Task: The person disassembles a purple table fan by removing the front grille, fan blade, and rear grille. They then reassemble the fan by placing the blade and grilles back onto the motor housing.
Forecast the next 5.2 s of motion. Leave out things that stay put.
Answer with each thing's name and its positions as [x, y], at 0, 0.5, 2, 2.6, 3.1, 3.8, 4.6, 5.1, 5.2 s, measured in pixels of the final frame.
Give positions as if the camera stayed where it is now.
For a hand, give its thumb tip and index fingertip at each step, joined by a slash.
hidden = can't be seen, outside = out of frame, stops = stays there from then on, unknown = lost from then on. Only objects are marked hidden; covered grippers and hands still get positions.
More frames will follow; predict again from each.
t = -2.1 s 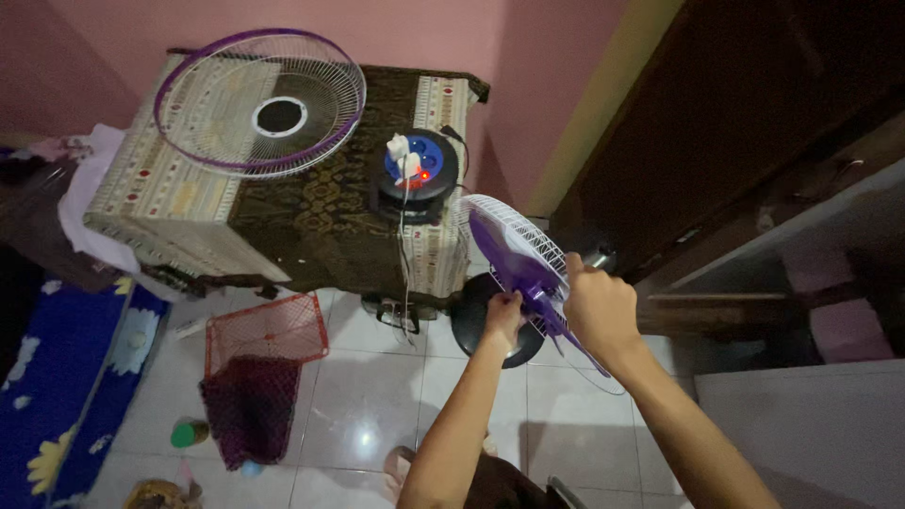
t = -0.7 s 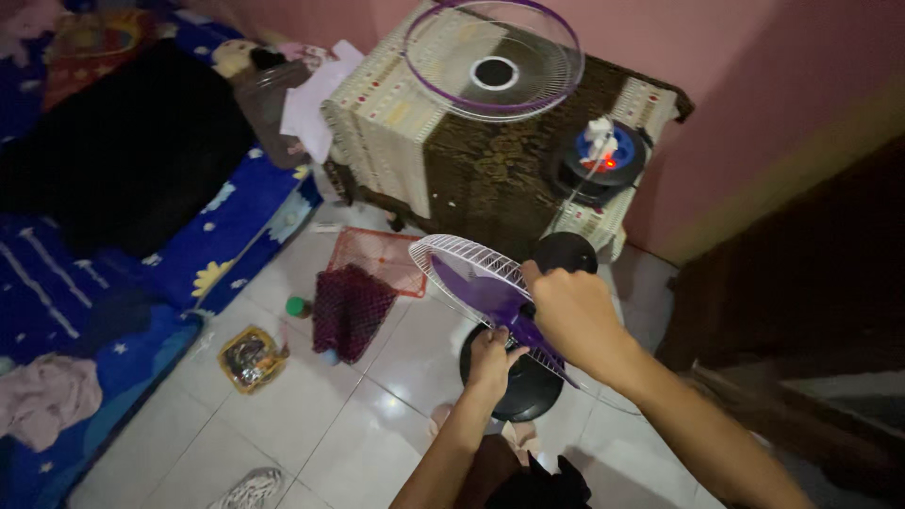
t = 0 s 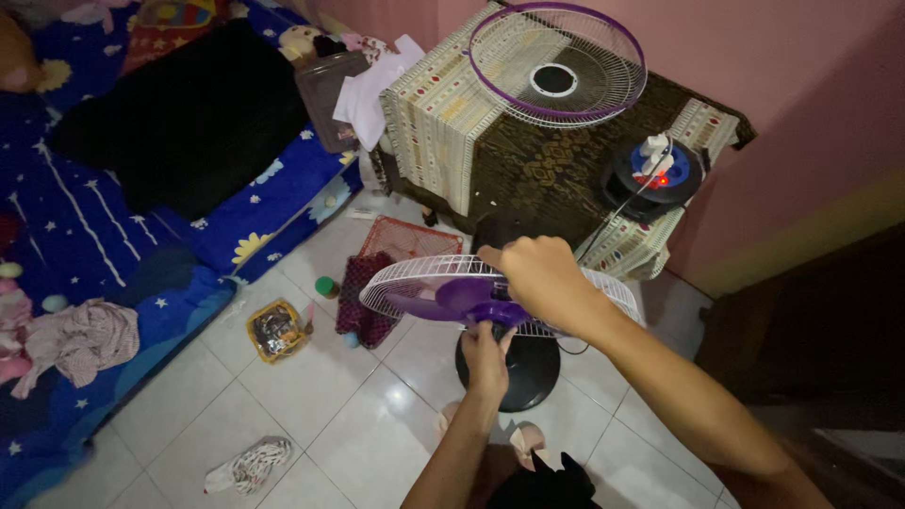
purple fan blade: [486, 304] [464, 290] [503, 289] [529, 292] [526, 291] [527, 288] [531, 287] [526, 275] [529, 273]
black blade cap: [498, 327] [498, 327] [498, 327] [543, 309] [537, 305] [536, 306] [538, 303] [547, 292] [547, 290]
white rear fan grille: [488, 286] [467, 271] [527, 269] [543, 266] stops
black fan motor and stand: [506, 238] [476, 226] [520, 232] stops
left hand: [487, 320]/[487, 319] [465, 302]/[463, 300] [504, 300]/[502, 297] [520, 305]/[519, 308] [515, 298]/[513, 297] [514, 297]/[511, 303] [517, 299]/[514, 302] [518, 278]/[514, 284] [519, 274]/[516, 282]
right hand: [515, 278]/[483, 253] [501, 265]/[466, 237] [585, 252]/[582, 230] [517, 313]/[541, 309] [521, 309]/[540, 300] [546, 307]/[532, 307] [538, 306]/[538, 303] [534, 289]/[532, 283] [531, 292]/[531, 285]

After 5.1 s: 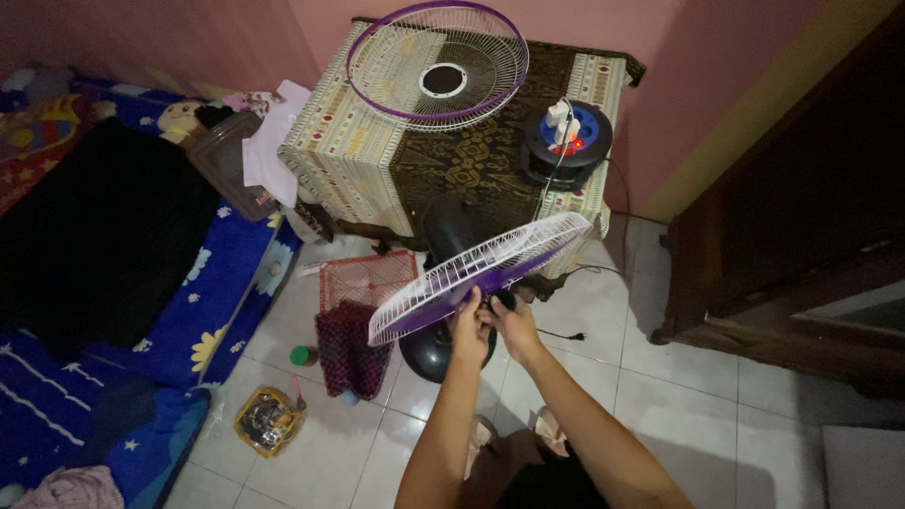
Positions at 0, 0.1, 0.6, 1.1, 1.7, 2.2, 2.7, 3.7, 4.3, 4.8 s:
purple fan blade: [484, 284] [485, 282] [493, 288] [504, 290] [519, 269] stops
black blade cap: [503, 300] [504, 297] [526, 310] [542, 292] [576, 275] [612, 257] [567, 187] [497, 169] [488, 158] [488, 158]
left hand: [476, 290]/[476, 297] [476, 287]/[476, 295] [477, 301]/[481, 297] [489, 311]/[486, 304] [563, 313]/[570, 289] [552, 274]/[536, 263] [529, 187]/[526, 186] [484, 162]/[482, 170] [495, 163]/[498, 173] [562, 189]/[569, 201]
right hand: [494, 297]/[491, 291] [493, 300]/[491, 292] [541, 302]/[523, 299] [556, 278]/[540, 274] [527, 298]/[518, 287] [640, 242]/[616, 241] [562, 156]/[559, 167] [497, 166]/[495, 154] [508, 168]/[504, 171] [558, 199]/[548, 194]

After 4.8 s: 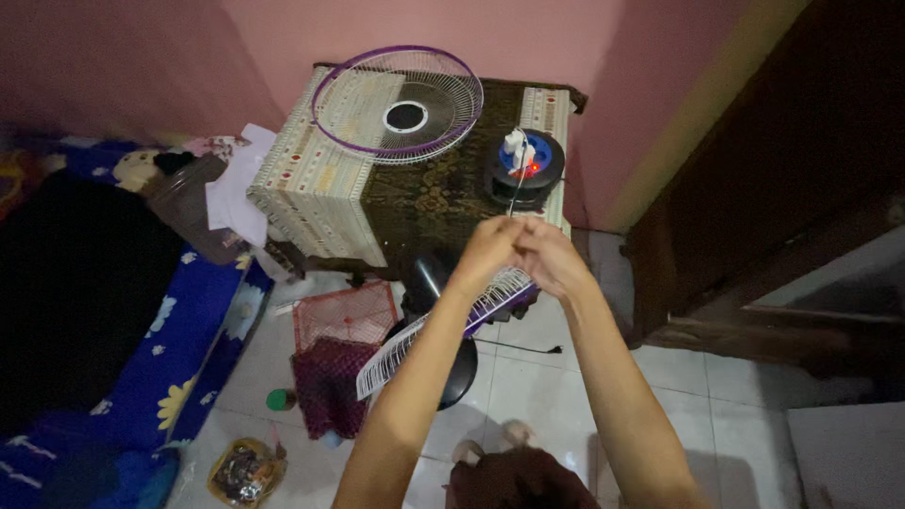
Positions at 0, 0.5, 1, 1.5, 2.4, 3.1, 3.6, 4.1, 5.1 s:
purple fan blade: [488, 311] [488, 311] [461, 334] [464, 343] [471, 351] [496, 381] [569, 362] [590, 291] [463, 131]
left hand: [518, 225]/[525, 235] [510, 316]/[518, 319] [451, 364]/[429, 335] [449, 361]/[441, 350] [453, 373]/[448, 358] [487, 394]/[481, 380] [547, 394]/[547, 374] [528, 333]/[533, 318] [382, 182]/[374, 177]
right hand: [515, 234]/[506, 230] [524, 342]/[518, 338] [474, 345]/[476, 330] [471, 352]/[471, 335] [480, 356]/[480, 341] [507, 387]/[505, 366] [585, 368]/[582, 352] [611, 297]/[603, 275] [488, 137]/[490, 146]

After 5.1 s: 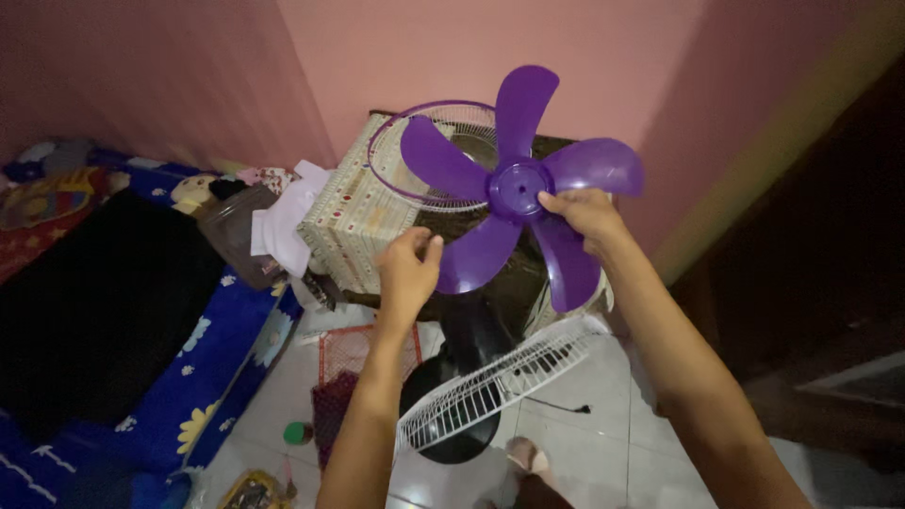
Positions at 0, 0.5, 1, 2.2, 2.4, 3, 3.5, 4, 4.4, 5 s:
purple-rimmed front fan grille: [431, 153] [431, 153] [446, 164] [378, 182] [379, 187] [380, 183] [387, 176] stops
purple fan blade: [519, 189] [548, 138] [543, 169] [507, 196] [504, 200] [504, 189] [512, 188] stops
left hand: [437, 238]/[428, 231] [461, 203]/[464, 214] [476, 202]/[479, 211] [398, 223]/[404, 229] [397, 226]/[405, 231] [415, 225]/[418, 237] [430, 229]/[438, 233] [492, 290]/[498, 294] [514, 366]/[521, 368] [455, 419]/[460, 420]
right hand: [543, 197]/[544, 206] [569, 148]/[571, 156] [559, 170]/[560, 174] [526, 199]/[520, 201] [523, 199]/[517, 198] [518, 207]/[511, 190] [516, 226]/[517, 215] [514, 294]/[509, 287] [528, 368]/[525, 363] [495, 417]/[494, 417]

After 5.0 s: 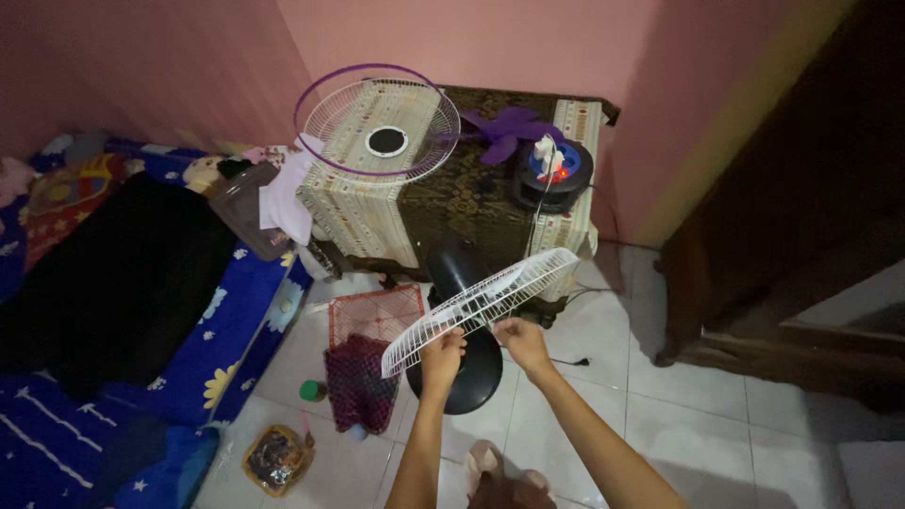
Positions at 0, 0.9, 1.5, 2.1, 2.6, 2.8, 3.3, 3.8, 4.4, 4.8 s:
left hand: [458, 331]/[463, 333] [462, 349]/[467, 346] [465, 336]/[469, 338] [469, 327]/[467, 322] [466, 328]/[468, 321] [468, 326]/[470, 320] [464, 329]/[461, 317] [458, 329]/[461, 317] [453, 327]/[461, 316] [451, 324]/[456, 311]
right hand: [496, 330]/[496, 331] [489, 319]/[499, 315] [495, 317]/[488, 329] [472, 311]/[487, 304] [466, 316]/[487, 294] [468, 312]/[486, 296] [466, 313]/[481, 303] [470, 317]/[490, 301] [470, 316]/[485, 305] [477, 313]/[498, 300]

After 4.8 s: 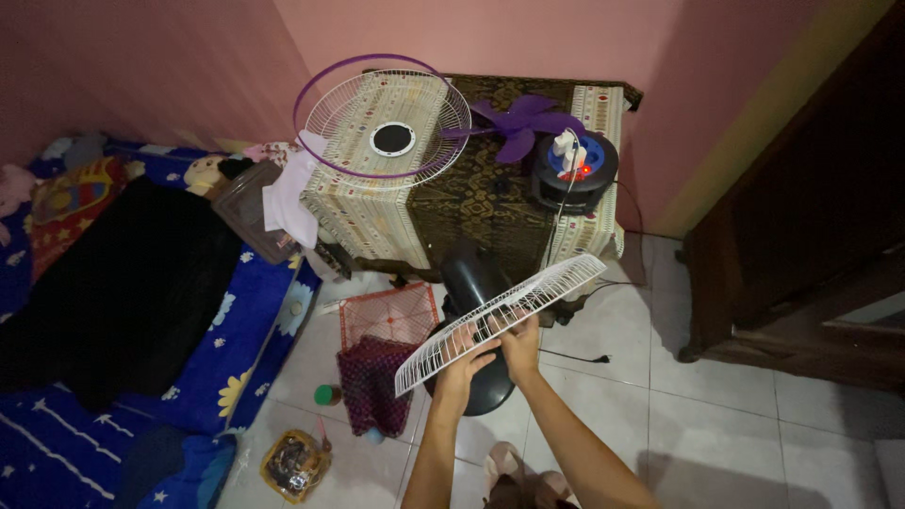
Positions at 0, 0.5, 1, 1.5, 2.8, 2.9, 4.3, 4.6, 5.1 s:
right hand: [495, 322]/[516, 307] [498, 327]/[508, 316] [505, 327]/[505, 317] [491, 322]/[503, 314] [488, 324]/[510, 307] [485, 324]/[500, 311] [492, 329]/[502, 314] [497, 321]/[496, 319] [497, 348]/[515, 317]

